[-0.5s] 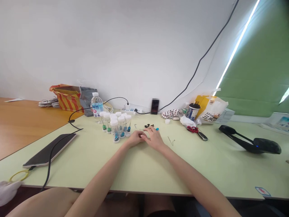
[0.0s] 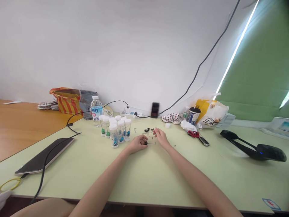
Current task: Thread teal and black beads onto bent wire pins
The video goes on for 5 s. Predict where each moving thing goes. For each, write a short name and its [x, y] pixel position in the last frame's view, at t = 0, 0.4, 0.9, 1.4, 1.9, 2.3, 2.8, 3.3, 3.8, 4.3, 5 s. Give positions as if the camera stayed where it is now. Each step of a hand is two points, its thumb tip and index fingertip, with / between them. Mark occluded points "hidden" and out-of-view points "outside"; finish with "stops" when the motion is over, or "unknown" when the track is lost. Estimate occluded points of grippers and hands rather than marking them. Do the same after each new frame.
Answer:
clear plastic vial: hidden hidden [126, 118] [142, 124] [142, 130] [142, 131] [142, 136] [141, 139] [141, 139] [141, 140] [144, 140]
black bead with wire pins: [146, 143] [146, 142] [145, 144] [145, 144] [145, 144] [145, 142] [158, 127] [150, 132] [148, 135] [147, 138] [144, 141]
left hand: [148, 146]/[148, 141] [146, 146]/[148, 140] [140, 143]/[143, 137] [143, 133]/[142, 131] [140, 131]/[142, 133] [141, 131]/[142, 136] [142, 132]/[143, 137] [143, 133]/[144, 139] [143, 134]/[144, 140] [144, 137]/[144, 141] [145, 139]/[145, 141]
right hand: [156, 128]/[153, 133] [143, 125]/[142, 122] [133, 124]/[131, 120] [146, 116]/[148, 117] [148, 135]/[145, 133] [149, 135]/[146, 137] [168, 123]/[167, 127] [159, 127]/[157, 129] [157, 131]/[156, 130] [158, 135]/[156, 132] [152, 140]/[155, 138]

